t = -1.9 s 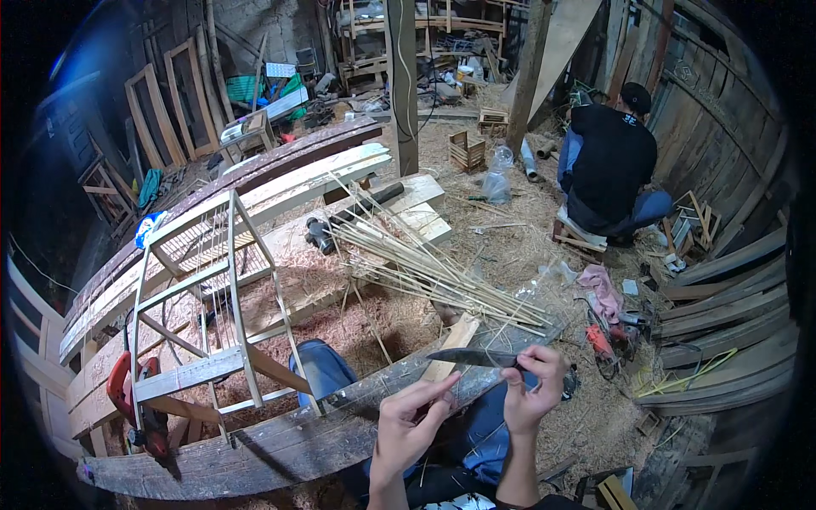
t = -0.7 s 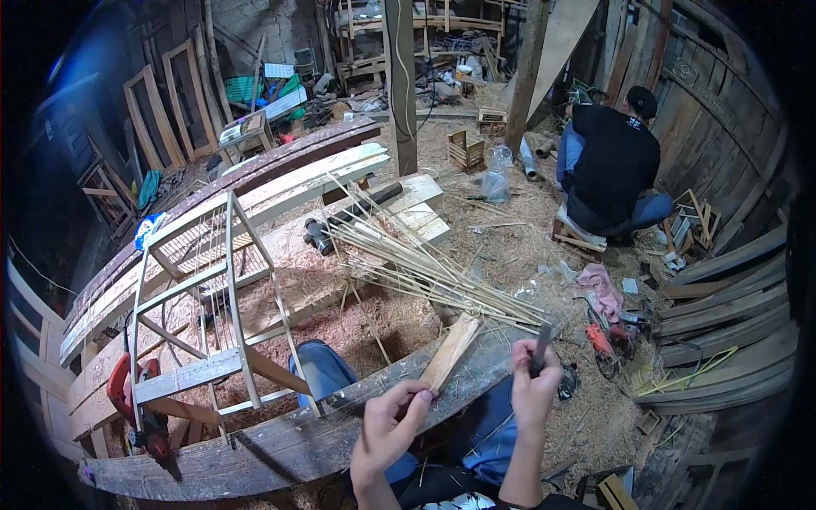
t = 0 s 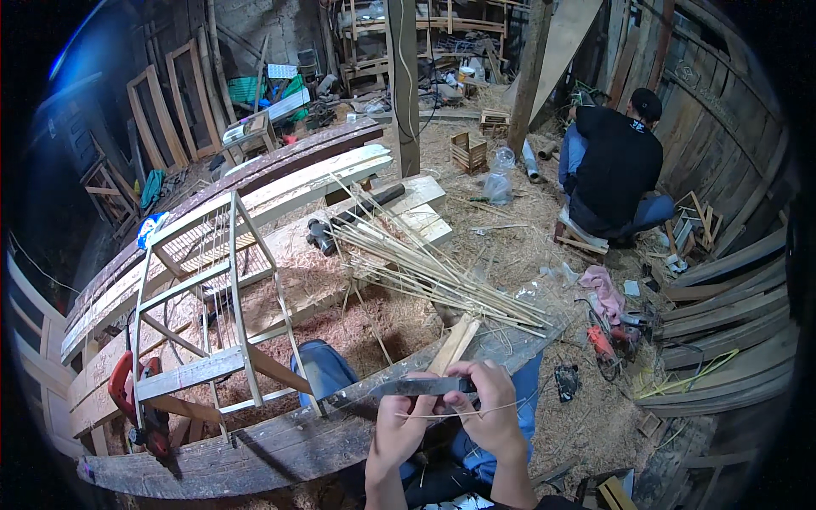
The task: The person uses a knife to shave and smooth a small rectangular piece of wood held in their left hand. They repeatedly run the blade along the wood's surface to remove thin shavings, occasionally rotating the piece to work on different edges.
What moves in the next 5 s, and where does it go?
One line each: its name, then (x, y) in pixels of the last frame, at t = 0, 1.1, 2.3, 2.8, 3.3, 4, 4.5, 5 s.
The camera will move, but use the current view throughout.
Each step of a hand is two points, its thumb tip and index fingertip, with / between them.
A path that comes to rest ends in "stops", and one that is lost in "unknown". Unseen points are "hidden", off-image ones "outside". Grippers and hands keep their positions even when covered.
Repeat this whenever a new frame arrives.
knife with black handle: (440, 386) (452, 380) (435, 393) (519, 341) (426, 387) (467, 371) (531, 347) (438, 396)
thin bamboo strip: (462, 412) (457, 338) (481, 341) (457, 339) (458, 342) (463, 365) (432, 358) (427, 349)
left hand: (431, 385)/(438, 380) (429, 384)/(435, 374) (439, 395)/(444, 384) (423, 394)/(427, 390) (425, 386)/(432, 373) (445, 388)/(449, 387) (413, 388)/(418, 376) (418, 380)/(419, 363)
right hand: (436, 399)/(454, 370) (460, 388)/(475, 366) (438, 405)/(452, 373) (513, 351)/(525, 337) (433, 395)/(449, 368) (467, 379)/(486, 359) (530, 354)/(536, 345) (440, 405)/(451, 374)

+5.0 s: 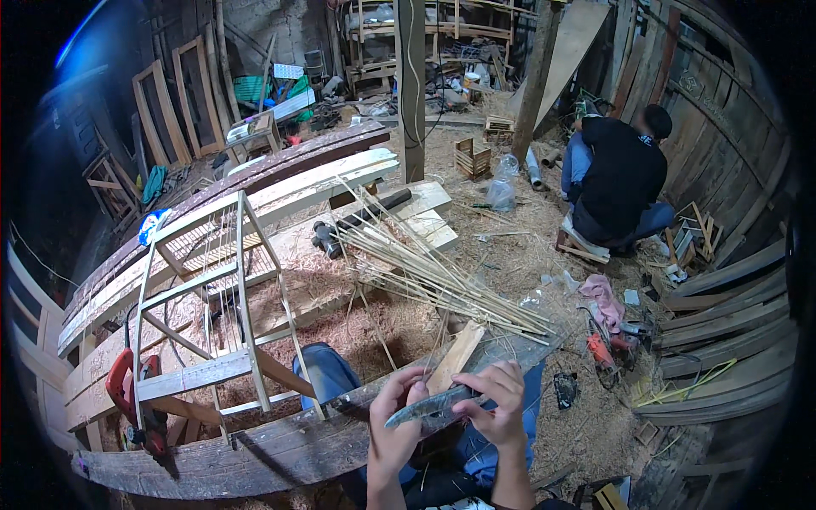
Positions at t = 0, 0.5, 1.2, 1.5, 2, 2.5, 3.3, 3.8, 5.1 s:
knife with black handle: (444, 402) (483, 361) (494, 387) (542, 362) (435, 395) (454, 392) (440, 397) (445, 399) (449, 389)
thin bamboo strip: (433, 354) (464, 385) (461, 392) (479, 388) (475, 351) (480, 359) (486, 324) (495, 343) (491, 334)
left hand: (424, 386)/(425, 368) (434, 403)/(435, 399) (456, 397)/(459, 394) (457, 405)/(461, 397) (439, 393)/(444, 375) (443, 401)/(451, 382) (436, 400)/(445, 379) (444, 403)/(451, 385) (437, 402)/(445, 386)
right hand: (446, 410)/(457, 380) (488, 370)/(498, 350) (470, 381)/(476, 373) (504, 365)/(505, 366) (443, 405)/(452, 366) (465, 399)/(477, 367) (445, 408)/(455, 375) (454, 406)/(465, 377) (453, 398)/(466, 369)

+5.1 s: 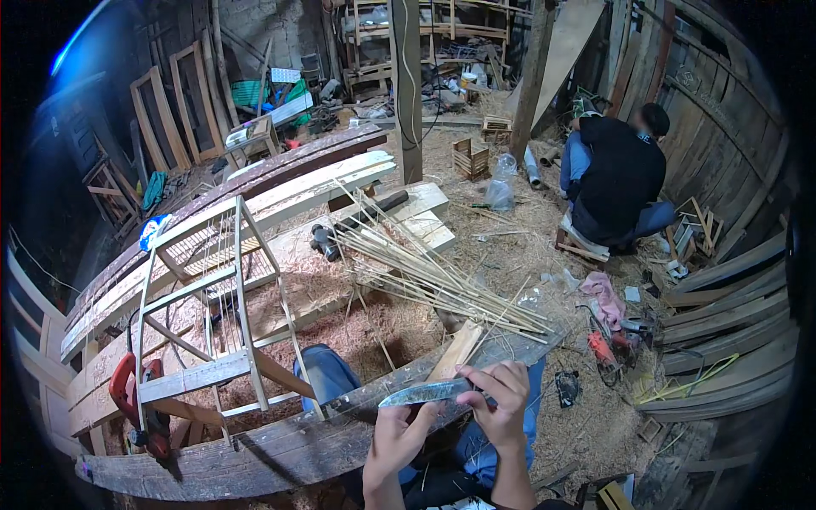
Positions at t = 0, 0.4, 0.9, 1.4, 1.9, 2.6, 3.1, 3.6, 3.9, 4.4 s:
knife with black handle: (446, 389) (520, 356) (444, 389) (445, 392) (468, 384) (447, 392) (480, 375) (464, 378) (526, 328) (506, 338)
thin bamboo strip: (487, 333) (456, 339) (477, 345) (472, 352) (462, 367) (485, 336) (460, 363) (471, 367) (424, 352) (445, 342)
left hand: (435, 401)/(442, 386) (424, 391)/(431, 377) (436, 400)/(442, 388) (443, 401)/(444, 381) (441, 407)/(448, 386) (444, 402)/(447, 377) (444, 400)/(449, 371) (445, 403)/(453, 378) (413, 385)/(423, 373) (431, 379)/(436, 374)
right hand: (450, 398)/(463, 369) (517, 365)/(521, 349) (447, 400)/(457, 370) (451, 403)/(462, 374) (478, 388)/(487, 363) (453, 402)/(463, 373) (484, 386)/(491, 361) (476, 382)/(487, 362) (531, 347)/(536, 338) (506, 353)/(518, 342)

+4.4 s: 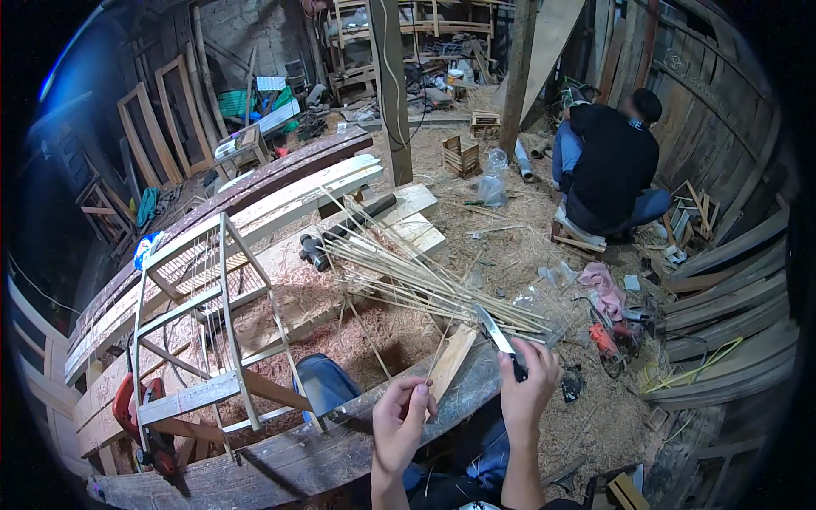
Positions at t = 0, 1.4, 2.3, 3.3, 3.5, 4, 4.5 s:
flat rectangular wooden slat: (449, 363) (441, 373) (421, 357) (432, 340) (449, 350) (474, 366) (475, 361)
thin bamboo strip: (439, 349) (535, 371) (536, 376) (444, 394) (443, 395) (457, 397) (459, 394)
left hand: (425, 388)/(431, 382) (428, 397)/(417, 380) (401, 380)/(400, 374) (421, 388)/(413, 370) (427, 393)/(423, 373) (441, 403)/(445, 382) (446, 400)/(447, 378)
right hand: (503, 356)/(515, 344) (506, 372)/(510, 367) (466, 384)/(474, 381) (462, 397)/(469, 391) (458, 396)/(465, 389) (455, 397)/(460, 389) (457, 391)/(459, 384)

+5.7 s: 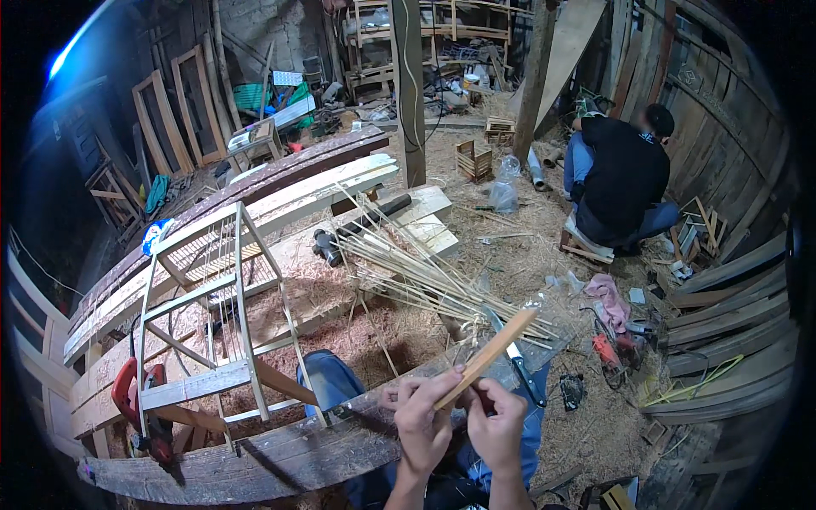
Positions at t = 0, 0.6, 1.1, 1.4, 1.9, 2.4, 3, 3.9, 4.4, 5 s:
flat rectangular wooden slat: (487, 358) (462, 350) (462, 352) (472, 356) (468, 359) (476, 363) (488, 364) (468, 404) (460, 408) (460, 409)
thin bamboo strip: (467, 391) (443, 392) (441, 392) (450, 393) (443, 395) (449, 399) (464, 399) (462, 383) stops
left hand: (450, 395)/(455, 374) (435, 390)/(436, 367) (435, 387)/(434, 369) (441, 394)/(442, 373) (438, 392)/(438, 372) (441, 395)/(446, 379) (451, 396)/(456, 379) (442, 416)/(460, 402) (447, 412)/(465, 398) (458, 421)/(472, 406)
right hand: (460, 391)/(461, 384) (457, 395)/(454, 392) (455, 395)/(454, 392) (459, 395)/(456, 393) (453, 396)/(453, 395) (457, 398)/(459, 395) (456, 397)/(456, 390) (450, 356)/(450, 356) (453, 373)/(456, 373) (454, 361)/(459, 363)

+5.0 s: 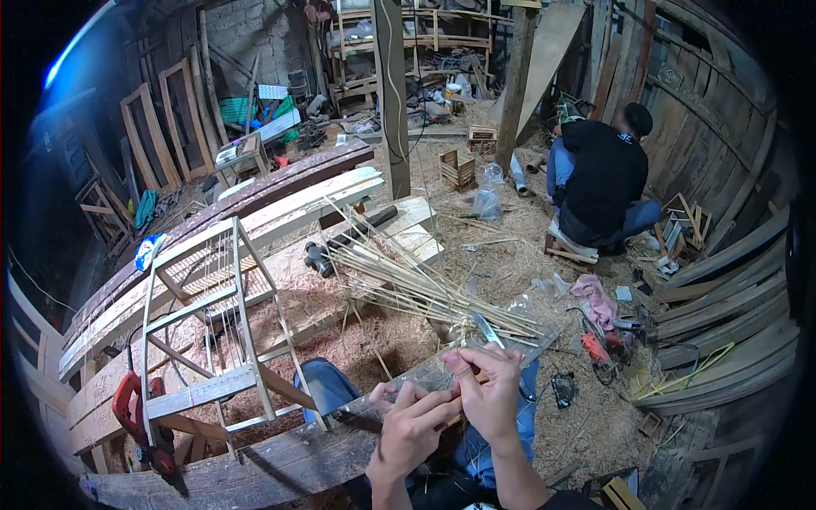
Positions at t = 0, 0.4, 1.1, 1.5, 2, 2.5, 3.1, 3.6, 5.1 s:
flat rectangular wooden slat: (454, 405) (451, 407) (445, 356) (461, 358) (453, 358) (449, 363) (406, 342) (426, 351) (476, 371)
thin bamboo strip: (454, 382) (449, 381) (429, 392) (438, 395) (436, 393) (432, 396) (419, 400) (426, 397) (457, 406)
left hand: (453, 417)/(465, 402) (439, 416)/(458, 398) (425, 385)/(418, 374) (435, 390)/(429, 377) (427, 391)/(425, 379) (424, 392)/(419, 383) (384, 380)/(373, 371) (403, 382)/(396, 369) (446, 404)/(449, 386)
right hand: (446, 359)/(451, 361) (442, 355)/(445, 357) (442, 396)/(445, 391) (446, 393)/(448, 394) (438, 391)/(444, 389) (440, 402)/(437, 397) (444, 414)/(447, 410) (449, 416)/(453, 412) (455, 401)/(461, 400)

